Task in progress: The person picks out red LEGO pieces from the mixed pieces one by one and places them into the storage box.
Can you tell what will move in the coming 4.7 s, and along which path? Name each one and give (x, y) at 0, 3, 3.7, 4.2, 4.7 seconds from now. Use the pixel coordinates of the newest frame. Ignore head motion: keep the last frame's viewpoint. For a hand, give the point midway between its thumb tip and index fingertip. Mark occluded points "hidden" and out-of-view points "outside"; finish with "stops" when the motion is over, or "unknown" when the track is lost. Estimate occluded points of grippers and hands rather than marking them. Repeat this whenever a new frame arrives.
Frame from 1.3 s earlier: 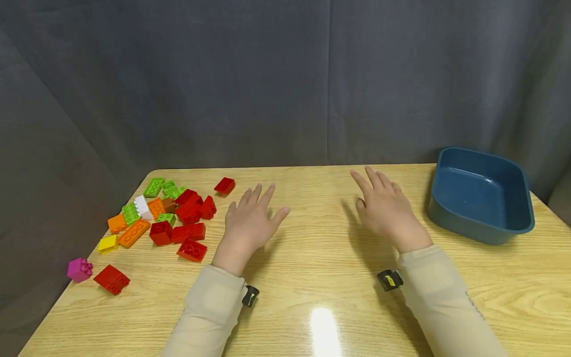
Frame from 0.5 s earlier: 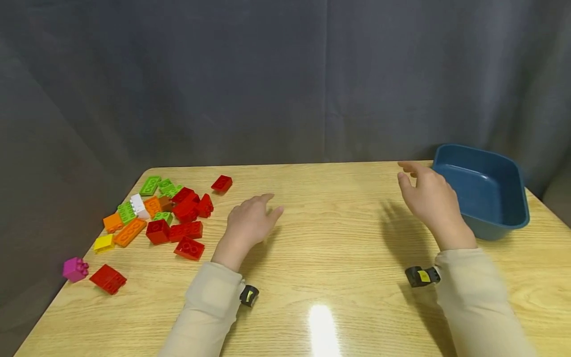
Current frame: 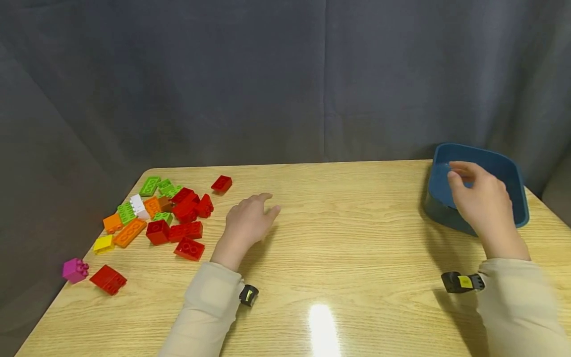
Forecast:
blue storage box: (476, 190) (440, 191) (391, 191) (364, 192) (346, 192)
right hand: (442, 167) (469, 200) (424, 197) (401, 196) (381, 193)

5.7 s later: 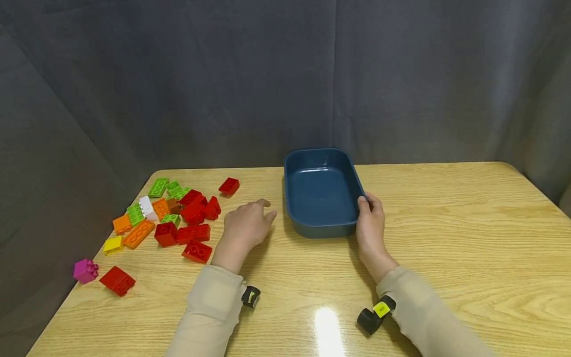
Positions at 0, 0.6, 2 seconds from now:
blue storage box: (324, 193) (311, 192) (308, 193)
right hand: (359, 195) (346, 190) unknown

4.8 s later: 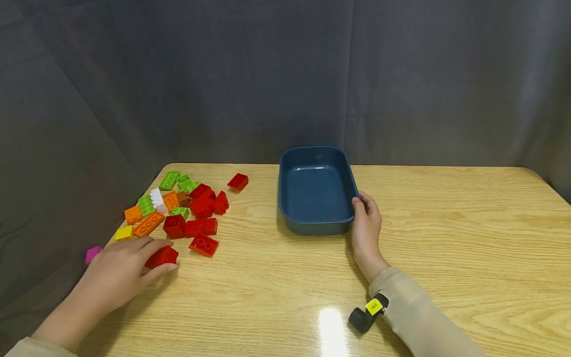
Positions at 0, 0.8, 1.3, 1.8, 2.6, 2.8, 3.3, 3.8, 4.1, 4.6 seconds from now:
red sloped LEGO brick: (161, 258) (228, 231) (257, 217) (275, 201) (294, 202) (295, 203) (298, 212) stops
left hand: (182, 252) (244, 228) (270, 217) (285, 201) (302, 203) (303, 203) (304, 202) (301, 202) (296, 201) (267, 210)

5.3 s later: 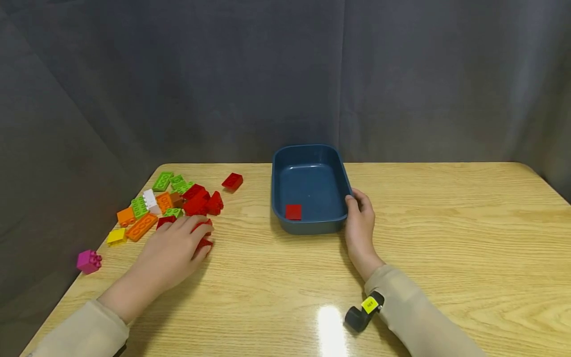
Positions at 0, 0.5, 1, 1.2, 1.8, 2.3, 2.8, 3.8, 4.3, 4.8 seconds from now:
red rectangular LEGO brick: (202, 246) (199, 249) (197, 250) (197, 250) (200, 250) (208, 241) (231, 223) (272, 196) (309, 199) (317, 204)
left hand: (217, 235) (208, 248) (207, 249) (207, 248) (211, 247) (219, 239) (240, 222) (280, 196) (315, 200) (320, 203)

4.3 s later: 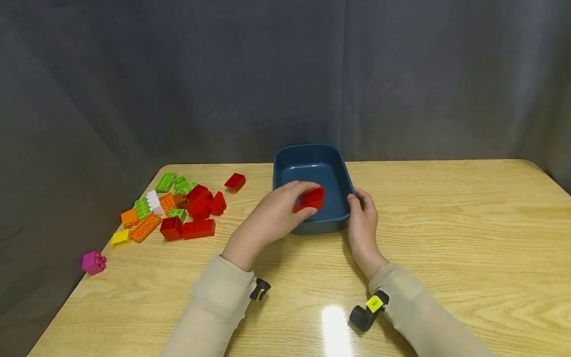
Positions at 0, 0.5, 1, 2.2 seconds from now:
red rectangular LEGO brick: (311, 198) (320, 204) (314, 214) (314, 214)

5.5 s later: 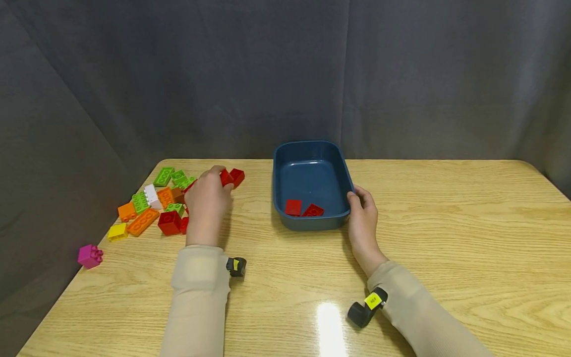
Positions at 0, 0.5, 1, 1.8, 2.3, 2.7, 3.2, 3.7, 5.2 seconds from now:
small red LEGO brick: (225, 178) (235, 169) (258, 167) (295, 177) (313, 185) (320, 194) (319, 200) (327, 205) (327, 205)
left hand: (233, 176) (243, 168) (263, 166) (300, 177) (316, 186) (321, 192) (322, 199) (322, 197) (300, 179)

